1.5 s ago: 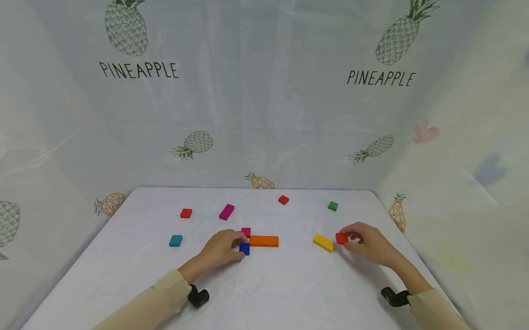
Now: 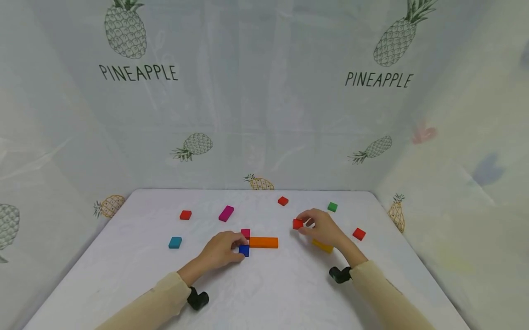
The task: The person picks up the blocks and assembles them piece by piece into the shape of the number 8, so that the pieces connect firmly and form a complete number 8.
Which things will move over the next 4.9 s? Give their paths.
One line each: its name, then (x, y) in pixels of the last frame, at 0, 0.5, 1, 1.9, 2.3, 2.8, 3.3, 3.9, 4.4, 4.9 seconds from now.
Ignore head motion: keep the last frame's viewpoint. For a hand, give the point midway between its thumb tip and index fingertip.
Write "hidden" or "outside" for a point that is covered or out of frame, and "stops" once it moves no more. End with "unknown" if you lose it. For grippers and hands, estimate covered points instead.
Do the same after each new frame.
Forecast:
small red square block: (298, 224) (290, 226) (286, 229) (282, 232) stops
right hand: (300, 228) (292, 231) (288, 233) (283, 236) stops

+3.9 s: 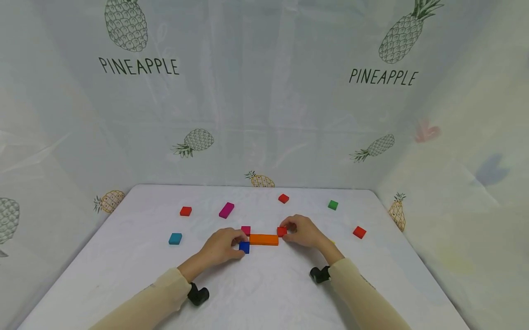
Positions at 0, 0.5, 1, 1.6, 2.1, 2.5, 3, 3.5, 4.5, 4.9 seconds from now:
right hand: (283, 236) (283, 236) (283, 236) (283, 236) (284, 236) (285, 235) (297, 230) (321, 227) (360, 234) (362, 236)

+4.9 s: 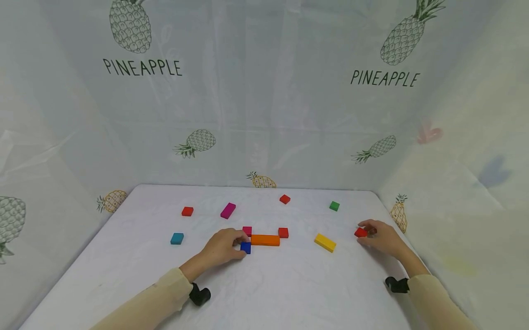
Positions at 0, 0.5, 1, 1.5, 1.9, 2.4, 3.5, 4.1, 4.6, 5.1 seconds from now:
small red square block: (361, 233) (361, 234) (361, 234) (353, 232) (341, 232) (325, 236) (302, 245) (292, 251) (289, 250) (286, 250)
right hand: (363, 237) (363, 239) (363, 240) (353, 237) (343, 236) (327, 241) (302, 250) (292, 255) (288, 255) (285, 255)

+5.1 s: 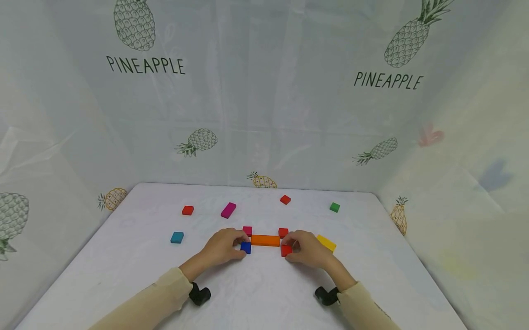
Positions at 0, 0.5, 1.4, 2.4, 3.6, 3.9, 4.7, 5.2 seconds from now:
right hand: (285, 255) (286, 256) (284, 255) (284, 255) (285, 255) (288, 251) (319, 221) (332, 209)

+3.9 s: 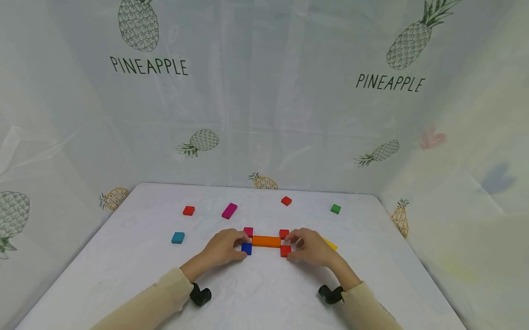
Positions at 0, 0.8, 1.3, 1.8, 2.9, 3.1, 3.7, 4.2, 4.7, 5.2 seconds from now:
small green square block: (336, 209) (336, 209) (336, 209) (336, 209) (336, 209) (335, 209) (335, 209) (333, 209) (327, 212) (318, 222)
right hand: (288, 253) (320, 222) (334, 211) (337, 209) (338, 212) (338, 211) (339, 212) (335, 211) (329, 214) (320, 225)

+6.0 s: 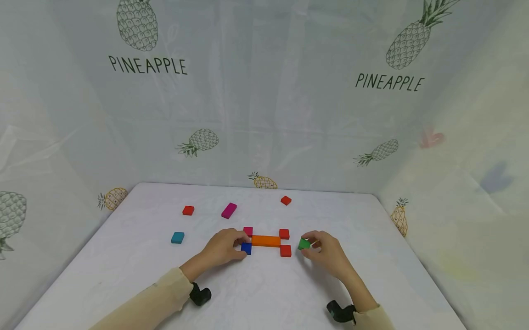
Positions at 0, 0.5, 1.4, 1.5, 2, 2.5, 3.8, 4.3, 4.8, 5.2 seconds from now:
small green square block: (304, 245) (294, 256) (289, 264) (289, 265) (284, 263) stops
right hand: (305, 249) (294, 261) (289, 271) (288, 271) (284, 269) stops

